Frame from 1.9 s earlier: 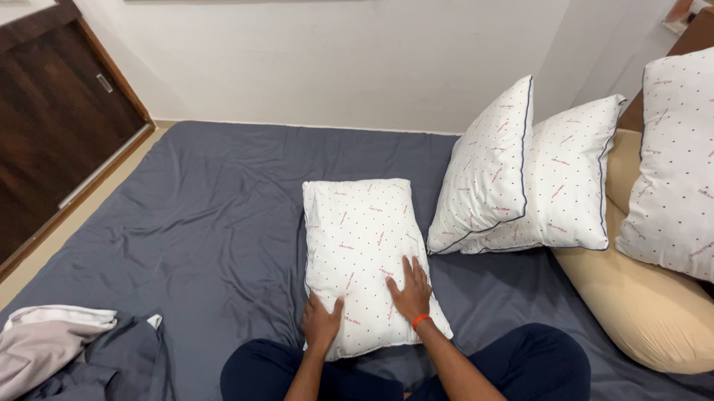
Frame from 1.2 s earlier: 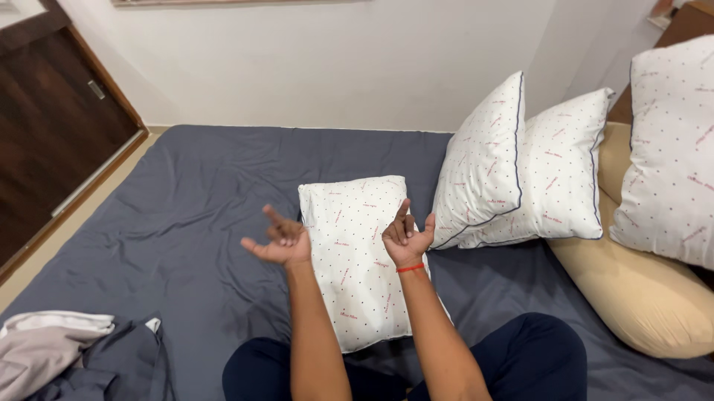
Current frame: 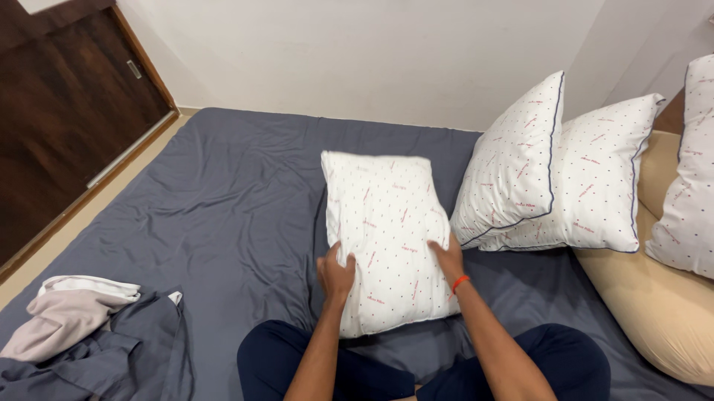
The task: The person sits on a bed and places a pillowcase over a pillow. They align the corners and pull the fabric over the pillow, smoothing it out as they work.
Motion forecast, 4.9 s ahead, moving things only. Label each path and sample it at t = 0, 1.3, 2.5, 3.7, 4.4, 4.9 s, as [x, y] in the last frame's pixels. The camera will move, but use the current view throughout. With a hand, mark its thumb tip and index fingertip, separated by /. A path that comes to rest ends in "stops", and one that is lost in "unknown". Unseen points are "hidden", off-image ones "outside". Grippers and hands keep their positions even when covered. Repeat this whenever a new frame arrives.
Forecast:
white dotted pillow: [386, 239] [387, 252] [387, 252] [387, 252] [382, 241] [383, 263]
left hand: [353, 257]/[337, 245] [381, 214]/[361, 196] [382, 197]/[366, 178] [399, 308]/[372, 272] [378, 286]/[328, 281] [368, 298]/[329, 270]
right hand: [430, 243]/[437, 229] [389, 201]/[404, 182] [388, 188]/[399, 171] [403, 296]/[415, 268] [420, 281]/[441, 280] [442, 284]/[454, 275]

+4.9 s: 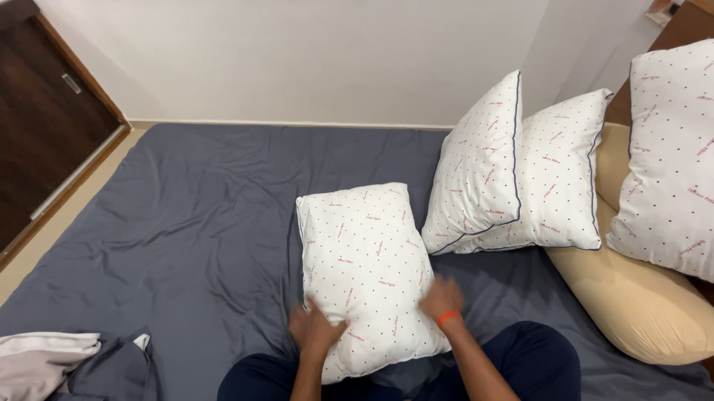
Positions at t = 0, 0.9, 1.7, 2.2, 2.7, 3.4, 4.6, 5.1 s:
white dotted pillow: [364, 275] [369, 252] [368, 263] [356, 225] [350, 256] [362, 255] stops
left hand: [350, 320]/[307, 294] [367, 229]/[350, 206] [336, 262]/[311, 260] [338, 245]/[355, 247] [316, 279]/[306, 275] [374, 273]/[359, 252] [380, 273]/[370, 254] [354, 215]/[346, 198]
right hand: [425, 296]/[436, 284] [365, 224]/[372, 195] [401, 244]/[404, 248] [334, 241]/[334, 190] [382, 253]/[393, 251] [377, 269]/[383, 243] [380, 268]/[389, 240] [361, 214]/[363, 192]

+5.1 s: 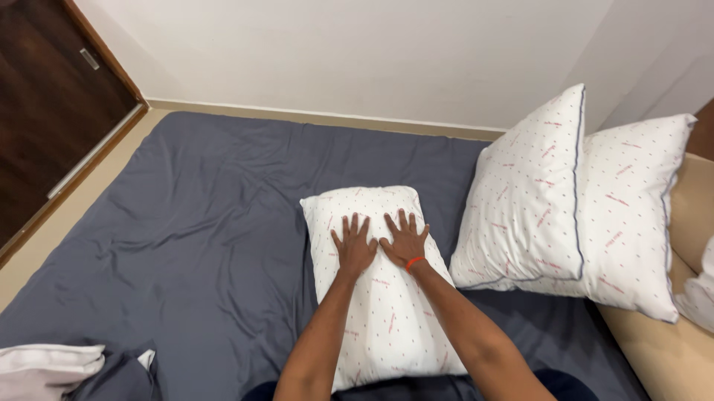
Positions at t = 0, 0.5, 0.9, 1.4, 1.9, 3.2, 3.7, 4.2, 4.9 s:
white dotted pillow: [375, 278] [375, 278] [375, 278] [385, 287] [381, 293] [383, 292] [383, 292] [374, 303] [373, 323]
left hand: [375, 241]/[366, 220] [371, 231]/[352, 213] [363, 210]/[347, 197] [362, 221]/[355, 217] [366, 237]/[337, 224] [357, 235]/[333, 215] [374, 323]/[338, 299] [338, 343]/[313, 341] outside
right hand: [383, 241]/[387, 215] [373, 233]/[370, 213] [362, 217]/[360, 196] [364, 226]/[367, 220] [378, 238]/[398, 217] [388, 229]/[403, 207] [403, 297]/[427, 271] [415, 319]/[442, 301] [346, 360]/[348, 333]

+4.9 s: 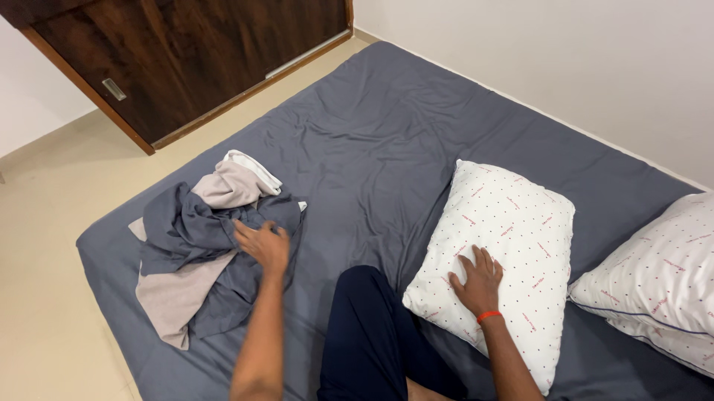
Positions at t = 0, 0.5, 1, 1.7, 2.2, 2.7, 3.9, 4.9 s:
beige pillowcase: [234, 182] [230, 184] [311, 134] [411, 253] [429, 258] [429, 258] [426, 260] [453, 269]
left hand: [280, 228]/[271, 223] [261, 193]/[241, 188] [310, 120]/[295, 102] [461, 292]/[457, 291] [465, 261]/[468, 276] [482, 271]/[482, 285] [480, 341]/[449, 314] [413, 295]/[426, 299]
right hand: [451, 275]/[460, 258] [456, 277]/[461, 260] [463, 269]/[464, 262] [478, 276]/[469, 255] [491, 286]/[489, 277] [491, 281]/[494, 278] [469, 276]/[460, 265] [532, 300]/[517, 299]

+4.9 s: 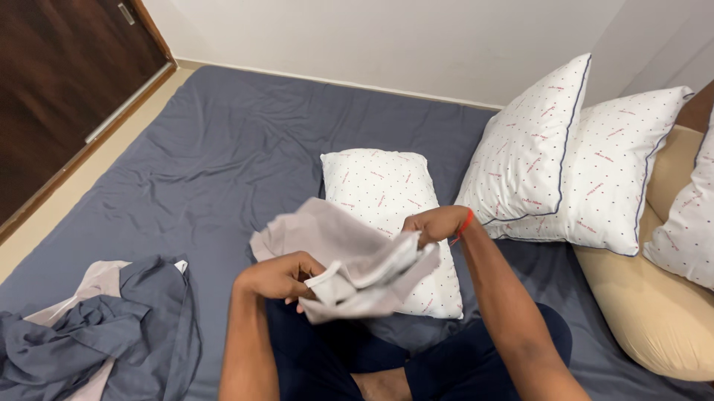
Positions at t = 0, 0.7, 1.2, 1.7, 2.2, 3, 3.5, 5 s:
white dotted pillow: [386, 226] [386, 226] [386, 226] [392, 237] [401, 291] [406, 310] [399, 287] [403, 284]
beige pillowcase: [340, 258] [356, 3] [378, 128] [380, 141] stops
left hand: [316, 298]/[329, 296] [260, 31]/[265, 17] [337, 176]/[329, 171] [347, 215]/[338, 224] [346, 266]/[338, 281] [341, 224]/[336, 229] [346, 200]/[330, 206] [336, 213]/[339, 194]
right hand: [419, 254]/[409, 259] [455, 34]/outside [421, 172]/[425, 165] [425, 204]/[432, 214] [430, 242]/[435, 237] [423, 232]/[426, 222] [397, 220]/[409, 212] [410, 201]/[398, 188]

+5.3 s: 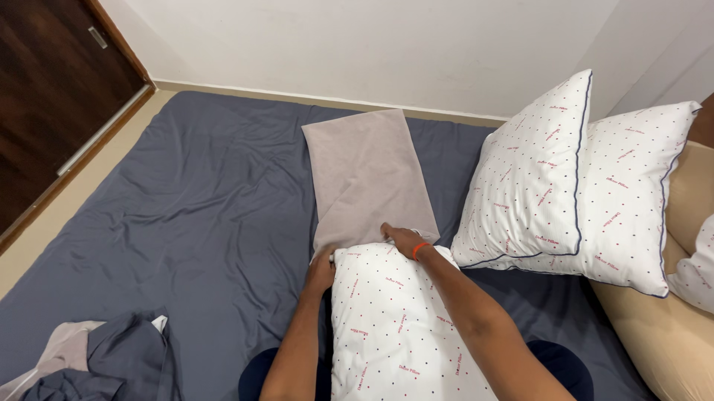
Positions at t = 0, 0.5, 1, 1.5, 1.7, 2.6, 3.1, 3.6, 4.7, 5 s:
white dotted pillow: [404, 336] [404, 336] [404, 336] [415, 344] [420, 346] [414, 341] [412, 342] [412, 349] [406, 345] [404, 345]
beige pillowcase: [366, 180] [371, 181] [369, 185] [372, 187] [375, 188] [377, 190] [380, 190] [386, 195] [374, 197] [368, 200]
left hand: [335, 262]/[333, 243] [340, 274]/[351, 263] [340, 266]/[344, 258] [426, 270]/[419, 261] [435, 263]/[421, 257] [412, 263]/[409, 262] [416, 269]/[408, 264] [385, 252]/[383, 249] [330, 262]/[325, 251] [336, 267]/[325, 257]
right hand: [393, 245]/[386, 237] [390, 242]/[380, 235] [427, 231]/[425, 227] [439, 242]/[442, 234] [442, 243]/[446, 237] [450, 261]/[441, 262] [453, 263]/[447, 249] [441, 263]/[444, 258] [346, 288]/[364, 270] [362, 274]/[371, 266]

